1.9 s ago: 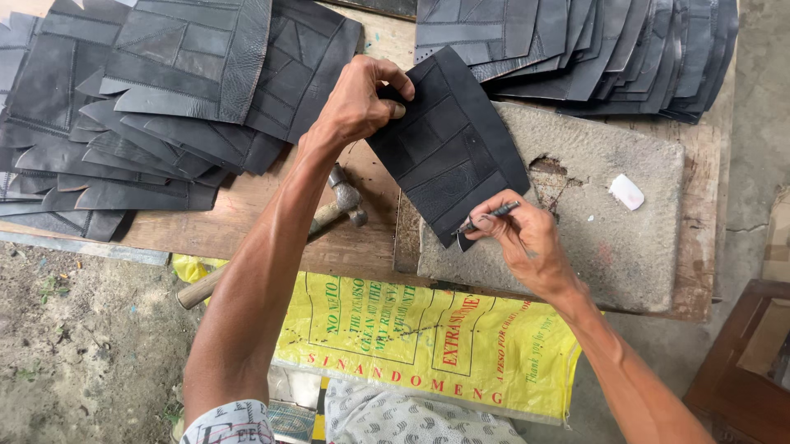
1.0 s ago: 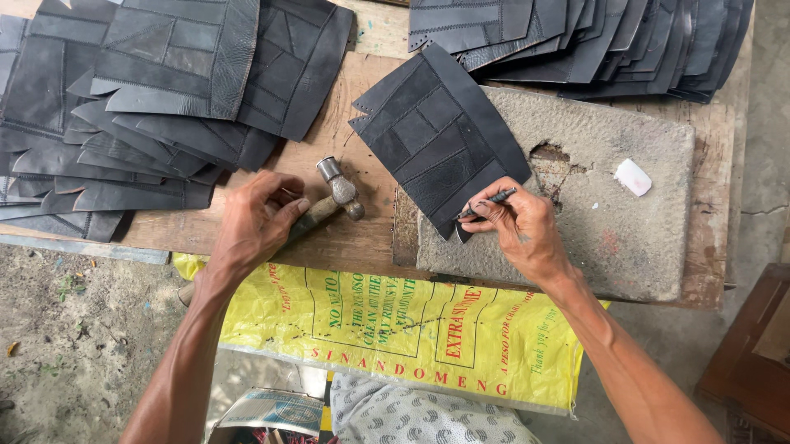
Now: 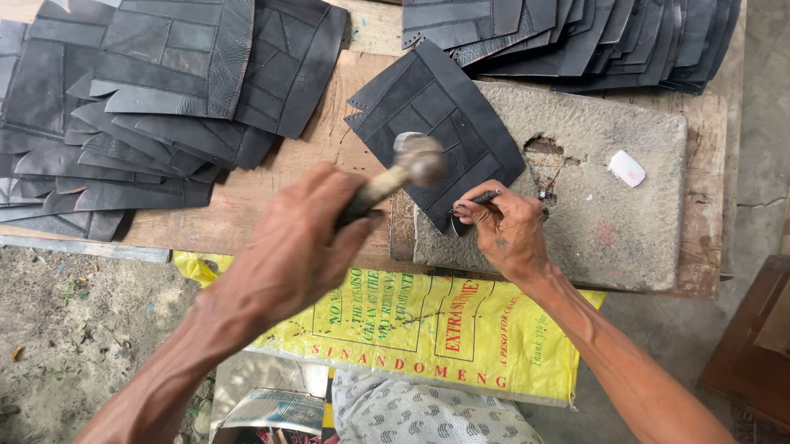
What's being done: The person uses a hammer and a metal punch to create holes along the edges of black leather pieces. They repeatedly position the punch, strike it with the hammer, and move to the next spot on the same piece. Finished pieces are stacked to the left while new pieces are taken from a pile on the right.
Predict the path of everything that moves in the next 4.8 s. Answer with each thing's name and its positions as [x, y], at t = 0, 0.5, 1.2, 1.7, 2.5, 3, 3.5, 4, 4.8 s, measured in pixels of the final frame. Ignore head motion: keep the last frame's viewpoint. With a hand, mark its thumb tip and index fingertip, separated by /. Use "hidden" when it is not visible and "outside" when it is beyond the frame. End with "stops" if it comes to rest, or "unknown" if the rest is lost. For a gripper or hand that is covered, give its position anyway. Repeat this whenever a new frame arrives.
ball-peen hammer with wooden handle: [358, 203] [488, 221] [393, 201] [405, 201] [474, 198] [418, 198] [397, 201] [391, 201] [433, 223]
left hand: [378, 225]/[363, 215] [484, 225]/[485, 209] [410, 225]/[386, 200] [427, 224]/[397, 203] [481, 215]/[444, 201] [430, 210]/[388, 212] [413, 216]/[373, 215] [408, 214]/[371, 209] [449, 245]/[427, 209]
right hand: [463, 201]/[461, 203] [458, 224]/[469, 216] [474, 197]/[472, 200] [473, 198]/[471, 199] [470, 205]/[470, 208] [477, 187]/[476, 198] [468, 209]/[466, 209] [461, 212]/[459, 212] [466, 217]/[461, 214]

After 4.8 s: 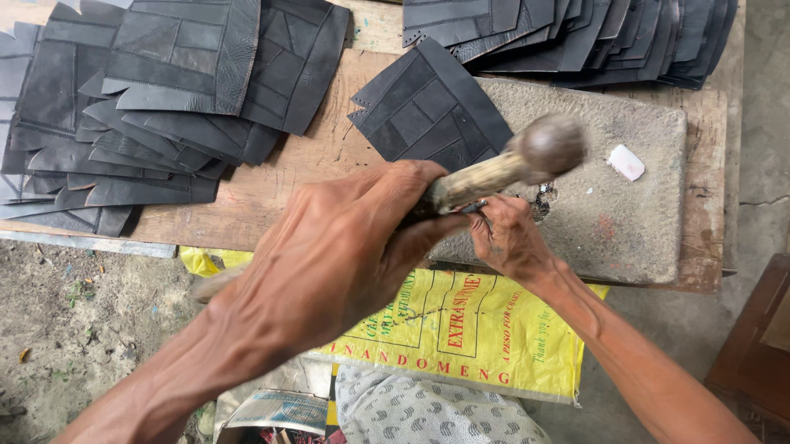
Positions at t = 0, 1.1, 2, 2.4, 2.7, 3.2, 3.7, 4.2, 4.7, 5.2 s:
ball-peen hammer with wooden handle: [434, 200] [415, 208] [444, 205] [428, 217] [409, 206] [413, 204] [431, 216] [380, 159] [341, 157] [348, 186]
slim metal hole punch: [470, 207] [476, 209] hidden hidden [485, 196] [478, 207] [485, 201] [492, 195] [478, 199] [473, 200]
left hand: [450, 228]/[429, 196] [433, 225]/[394, 223] [453, 234]/[421, 220] [438, 230]/[408, 233] [426, 223]/[393, 226] [426, 225]/[391, 223] [433, 226]/[415, 226] [414, 181]/[391, 168] [357, 159]/[357, 171] [378, 199]/[359, 198]
right hand: [467, 214]/[462, 211] [464, 207]/[458, 207] [466, 207]/[459, 208] [468, 210]/[464, 204] [475, 198]/[469, 202] [472, 201]/[465, 204] [466, 203]/[464, 207] [489, 188]/[484, 195] [468, 198]/[464, 203] [460, 199]/[463, 203]

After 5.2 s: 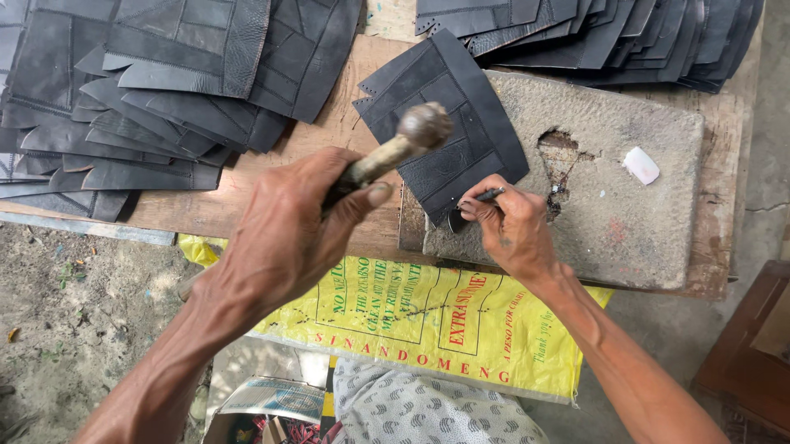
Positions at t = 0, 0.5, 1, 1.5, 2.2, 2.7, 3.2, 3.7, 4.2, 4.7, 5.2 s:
ball-peen hammer with wooden handle: [352, 181] [512, 173] [420, 195] [409, 196] [421, 202] [434, 211] [442, 215] [429, 216] [434, 210] [441, 220] [427, 212]
left hand: [383, 197]/[363, 194] [532, 211]/[506, 163] [426, 218]/[393, 220] [421, 219]/[392, 222] [431, 226]/[395, 222] [446, 234]/[414, 223] [447, 240]/[414, 238] [439, 238]/[409, 235] [447, 234]/[413, 228] [458, 233]/[425, 232] [434, 238]/[403, 232]
right hand: [467, 198]/[469, 202] [465, 203]/[464, 204] [486, 197]/[483, 200] [472, 214]/[470, 213] [470, 216]/[466, 215] [466, 214]/[466, 214] [470, 214]/[471, 213] [482, 205]/[475, 207] [468, 211]/[465, 211] [469, 211]/[464, 210] [481, 202]/[475, 205]

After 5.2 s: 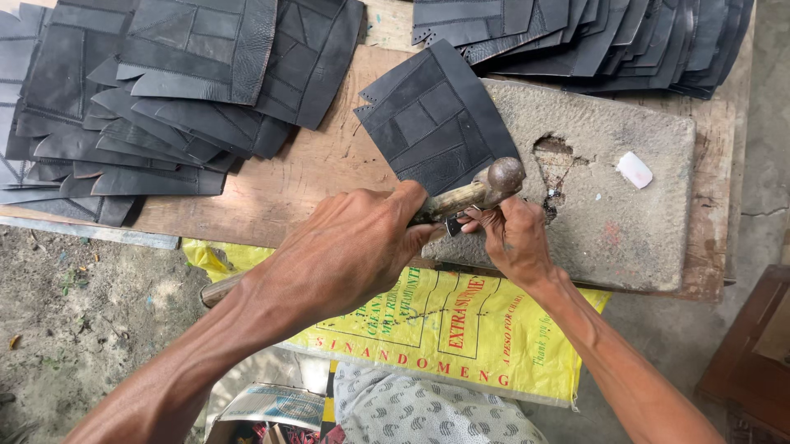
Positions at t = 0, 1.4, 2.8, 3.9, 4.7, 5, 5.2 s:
ball-peen hammer with wooden handle: [425, 212] [297, 228] [306, 212] stops
slim metal hole punch: [478, 215] [492, 216] [491, 174] [674, 90] [513, 183] [505, 185] [501, 185]
black patchwork leather piece with textured band: [199, 44] [199, 44] outside [494, 129] [471, 129] [480, 115] [480, 115]
left hand: [432, 237]/[402, 232] [350, 216]/[337, 189] [338, 77]/[330, 61] [428, 193]/[418, 184] [418, 167]/[393, 139] [362, 166]/[340, 135] [351, 182]/[330, 167]
right hand: [478, 205]/[472, 208] [488, 208]/[469, 215] [506, 152]/[486, 173] [673, 85]/[661, 86] [507, 182]/[497, 184] [496, 187]/[486, 190] [493, 184]/[485, 190]

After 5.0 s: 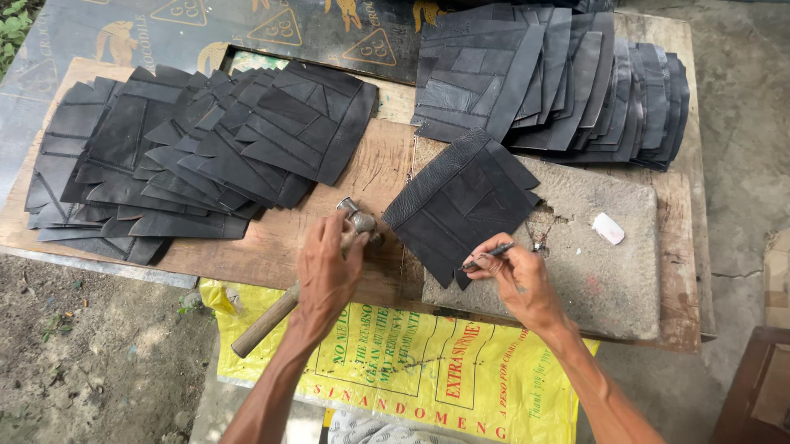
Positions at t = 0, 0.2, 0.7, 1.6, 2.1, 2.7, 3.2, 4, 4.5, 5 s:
ball-peen hammer with wooden handle: [315, 274] [315, 271] [314, 269] [331, 261] [418, 256] [476, 261] [412, 267] [415, 267] [426, 269] [431, 269]
slim metal hole punch: [488, 255] [485, 256] [480, 258] [476, 259] [481, 257] [488, 256] [494, 255] [482, 267] [480, 270] [474, 271]
left hand: [366, 236]/[349, 210] [356, 249]/[338, 236] [356, 252]/[341, 237] [362, 267]/[344, 260] [455, 270]/[434, 254] [506, 278]/[491, 232] [425, 280]/[404, 282] [434, 281]/[407, 277] [446, 283]/[418, 274] [450, 287]/[418, 281]
right hand: [480, 256]/[473, 259] [477, 255]/[471, 259] [474, 257]/[466, 260] [464, 261]/[466, 264] [464, 261]/[467, 263] [468, 277]/[475, 266] [488, 250]/[482, 257] [474, 275]/[469, 273] [470, 275]/[466, 273] [462, 277]/[461, 277]

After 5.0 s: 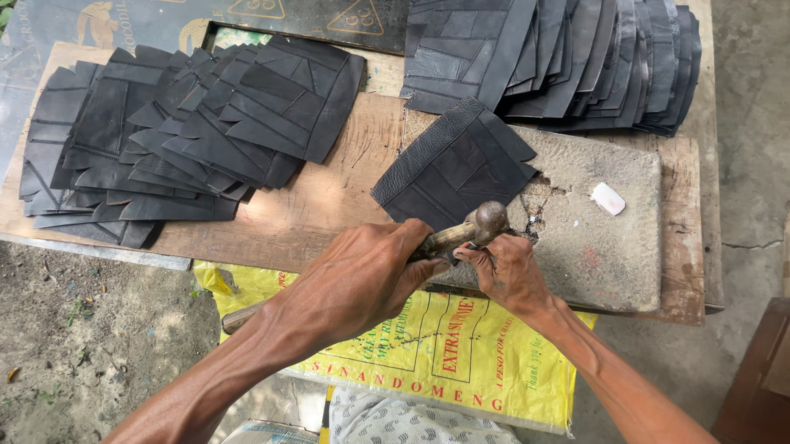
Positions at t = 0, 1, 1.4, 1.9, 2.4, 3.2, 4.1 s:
ball-peen hammer with wooden handle: [417, 250] [426, 252] [414, 246] [431, 235] [419, 249] [455, 237] [410, 241]
left hand: [439, 268]/[405, 262] [439, 260]/[418, 264] [433, 265]/[399, 261] [446, 257]/[428, 238] [434, 266]/[404, 265] [494, 246]/[464, 234] [421, 258]/[396, 250]
right hand: [459, 253]/[459, 253] [463, 257]/[461, 251] [476, 242]/[469, 238] [465, 251]/[471, 251] [473, 240]/[469, 241] [456, 261]/[468, 267] [461, 233]/[458, 241]

